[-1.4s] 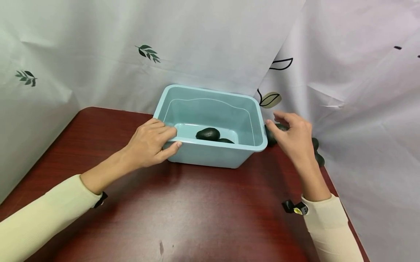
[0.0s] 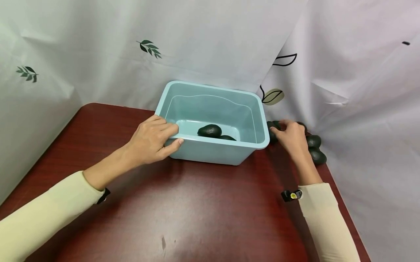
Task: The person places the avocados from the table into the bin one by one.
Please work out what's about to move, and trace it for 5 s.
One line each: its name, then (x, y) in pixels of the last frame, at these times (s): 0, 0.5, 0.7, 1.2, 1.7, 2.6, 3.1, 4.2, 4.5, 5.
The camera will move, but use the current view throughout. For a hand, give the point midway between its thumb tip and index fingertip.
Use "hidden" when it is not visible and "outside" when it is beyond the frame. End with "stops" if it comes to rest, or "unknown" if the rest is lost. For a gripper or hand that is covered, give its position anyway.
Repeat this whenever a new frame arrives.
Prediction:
dark green avocado: (273, 133) (273, 133) (273, 133) (272, 131) (273, 131) (272, 131) (273, 129) (279, 115) (280, 110) (264, 111)
right hand: (275, 125) (271, 131) (273, 134) (272, 136) (273, 135) (271, 138) (271, 132) (280, 116) (281, 111) (266, 112)

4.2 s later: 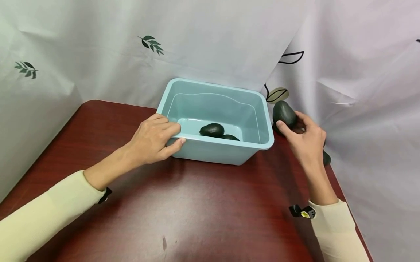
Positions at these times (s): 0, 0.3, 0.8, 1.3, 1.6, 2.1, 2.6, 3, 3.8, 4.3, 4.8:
dark green avocado: (284, 115) (285, 110) (269, 111) (252, 117) (240, 130) (223, 133) stops
right hand: (285, 115) (287, 111) (271, 112) (254, 119) (250, 122) (255, 121) (273, 117) (279, 119) (296, 132) (307, 137) (315, 143)

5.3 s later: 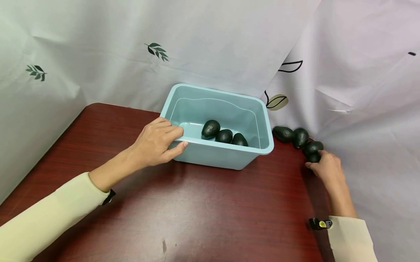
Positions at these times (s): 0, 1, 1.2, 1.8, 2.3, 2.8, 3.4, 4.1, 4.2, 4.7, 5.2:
dark green avocado: (314, 158) (310, 156) (308, 154) (300, 147) (295, 143) (294, 138) (291, 132) (287, 125) (285, 124) (282, 119) (269, 120)
right hand: (315, 157) (309, 160) (307, 157) (299, 148) (293, 141) (291, 136) (288, 129) (287, 121) (286, 120) (283, 116) (269, 118)

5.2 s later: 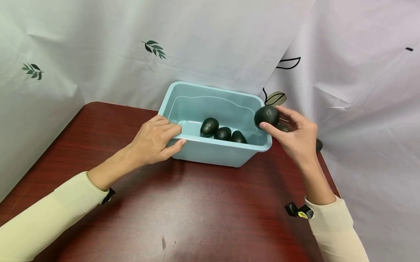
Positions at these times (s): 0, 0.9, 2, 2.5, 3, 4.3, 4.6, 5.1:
right hand: (267, 115) (258, 122) (283, 119) (291, 123) (296, 126) (308, 135) (311, 136) (316, 138)

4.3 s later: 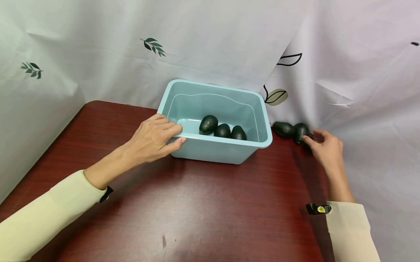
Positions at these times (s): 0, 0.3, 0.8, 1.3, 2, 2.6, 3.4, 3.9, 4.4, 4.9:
right hand: (310, 132) (313, 134) (318, 136) (319, 137) (317, 139) (316, 141) (314, 145) (316, 140) (318, 138) (317, 137)

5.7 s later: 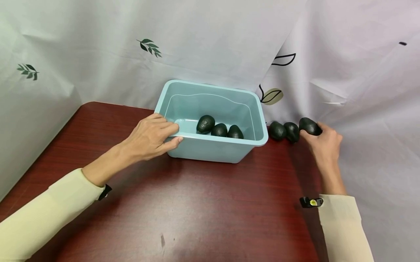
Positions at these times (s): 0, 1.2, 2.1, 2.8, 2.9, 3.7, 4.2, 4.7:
dark green avocado: (310, 127) (296, 114) (278, 109) (267, 110) (265, 111) (237, 135) stops
right hand: (309, 126) (298, 112) (279, 107) (269, 110) (267, 111) (252, 117) (253, 118) (257, 117)

